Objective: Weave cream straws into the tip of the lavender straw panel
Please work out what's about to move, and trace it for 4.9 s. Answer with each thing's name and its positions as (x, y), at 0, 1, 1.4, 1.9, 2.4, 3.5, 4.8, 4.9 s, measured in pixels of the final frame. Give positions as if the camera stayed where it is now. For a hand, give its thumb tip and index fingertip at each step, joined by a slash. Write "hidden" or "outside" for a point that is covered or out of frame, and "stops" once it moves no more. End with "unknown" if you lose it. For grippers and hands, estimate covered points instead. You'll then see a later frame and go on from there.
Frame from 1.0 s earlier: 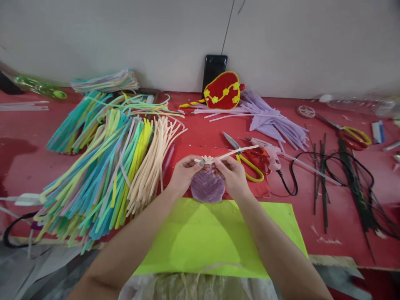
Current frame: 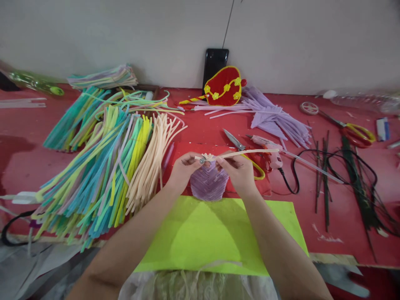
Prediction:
cream pipe cleaner straw: (236, 153) (227, 144) (224, 144) (223, 146) (221, 146) (216, 142) stops
left hand: (206, 160)/(203, 160) (213, 173)/(210, 174) (214, 171)/(210, 172) (213, 175)/(208, 171) (214, 177)/(209, 172) (209, 162)/(206, 163) stops
right hand: (216, 158)/(216, 163) (215, 164)/(216, 166) (216, 161)/(217, 165) (214, 164)/(215, 166) (214, 166)/(214, 168) (207, 169)/(206, 172) stops

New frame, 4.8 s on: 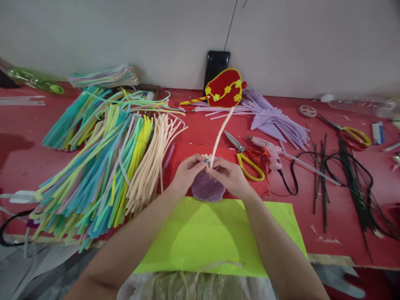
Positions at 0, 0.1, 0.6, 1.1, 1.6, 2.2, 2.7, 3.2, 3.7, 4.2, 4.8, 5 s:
cream pipe cleaner straw: (216, 143) (216, 143) (202, 149) (202, 154) (217, 141) (222, 146) (227, 150) (222, 148) (220, 150) (219, 151) (226, 150) (220, 155)
left hand: (209, 162)/(206, 165) (208, 162)/(206, 164) (210, 165)/(206, 164) (212, 169)/(208, 166) (205, 158)/(207, 158) (209, 167)/(210, 166) (199, 153)/(198, 156) (209, 178)/(211, 161) (211, 180)/(208, 164) (212, 182)/(209, 166) (210, 166)/(207, 154) (213, 168)/(213, 165)
right hand: (207, 170)/(209, 173) (207, 170)/(209, 173) (206, 176)/(209, 178) (212, 176)/(220, 182) (211, 166)/(214, 172) (220, 157)/(218, 158) (222, 152)/(221, 157) (218, 149)/(221, 156) (217, 151)/(220, 156) (217, 151)/(219, 156) (227, 148)/(227, 155) (221, 153)/(223, 160)

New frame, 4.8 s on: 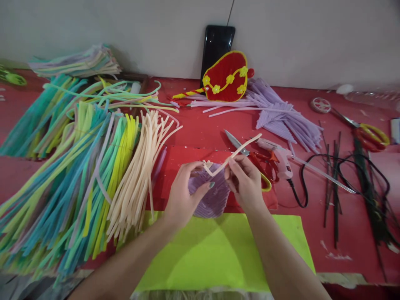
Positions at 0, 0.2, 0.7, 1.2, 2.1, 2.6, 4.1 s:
cream pipe cleaner straw: (229, 160) (222, 168) (219, 177) (218, 172) (226, 169) (229, 168) (225, 172)
left hand: (210, 181)/(205, 165) (213, 185)/(213, 181) (187, 165)/(183, 169) (196, 170)/(192, 169) (206, 177)/(196, 179) (220, 195)/(210, 194) (218, 206)/(209, 198)
right hand: (230, 159)/(230, 166) (223, 165)/(225, 172) (213, 176)/(214, 180) (216, 172)/(214, 179) (224, 170)/(222, 176) (226, 172)/(225, 179) (220, 176)/(218, 181)

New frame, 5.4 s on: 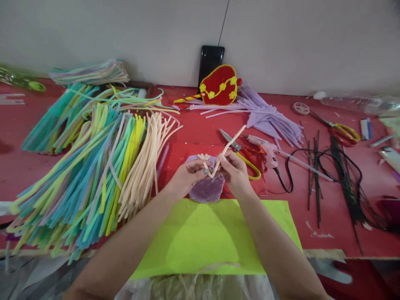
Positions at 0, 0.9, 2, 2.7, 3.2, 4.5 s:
cream pipe cleaner straw: (221, 157) (220, 157) (221, 148) (222, 148) (223, 150) (215, 149)
left hand: (211, 172)/(210, 166) (214, 179)/(211, 172) (199, 167)/(206, 155) (204, 165)/(203, 162) (194, 154)/(191, 157) (211, 183)/(204, 163)
right hand: (220, 156)/(219, 163) (220, 156)/(219, 164) (216, 149)/(215, 157) (216, 151)/(216, 159) (215, 151)/(215, 159) (212, 149)/(212, 155)

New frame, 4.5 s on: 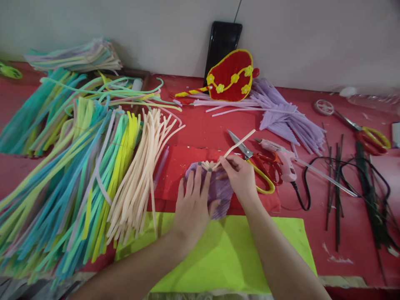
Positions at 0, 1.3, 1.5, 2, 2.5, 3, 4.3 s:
right hand: (220, 158)/(220, 164) (221, 161)/(222, 168) (221, 159)/(222, 167) (221, 160)/(222, 167) (222, 160)/(222, 168) (221, 161)/(227, 161) (225, 177)/(216, 162)

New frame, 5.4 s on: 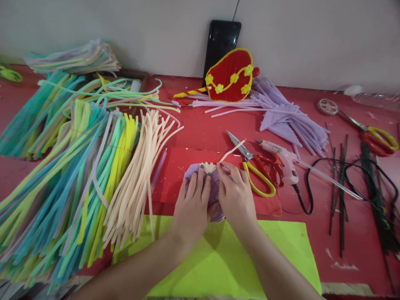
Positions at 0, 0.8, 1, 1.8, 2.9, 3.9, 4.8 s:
cream pipe cleaner straw: (219, 163) (220, 162) (220, 162) (219, 161) (220, 162) (211, 163) (238, 169)
left hand: (214, 199)/(208, 176) (214, 198)/(209, 176) (215, 199)/(209, 176) (216, 196)/(209, 177) (200, 174)/(201, 161) (202, 173)/(201, 175) (211, 184)/(212, 182)
right hand: (223, 179)/(215, 165) (224, 179)/(215, 166) (224, 179)/(216, 166) (223, 179)/(215, 164) (224, 179)/(215, 163) (230, 169)/(226, 161) (215, 181)/(216, 181)

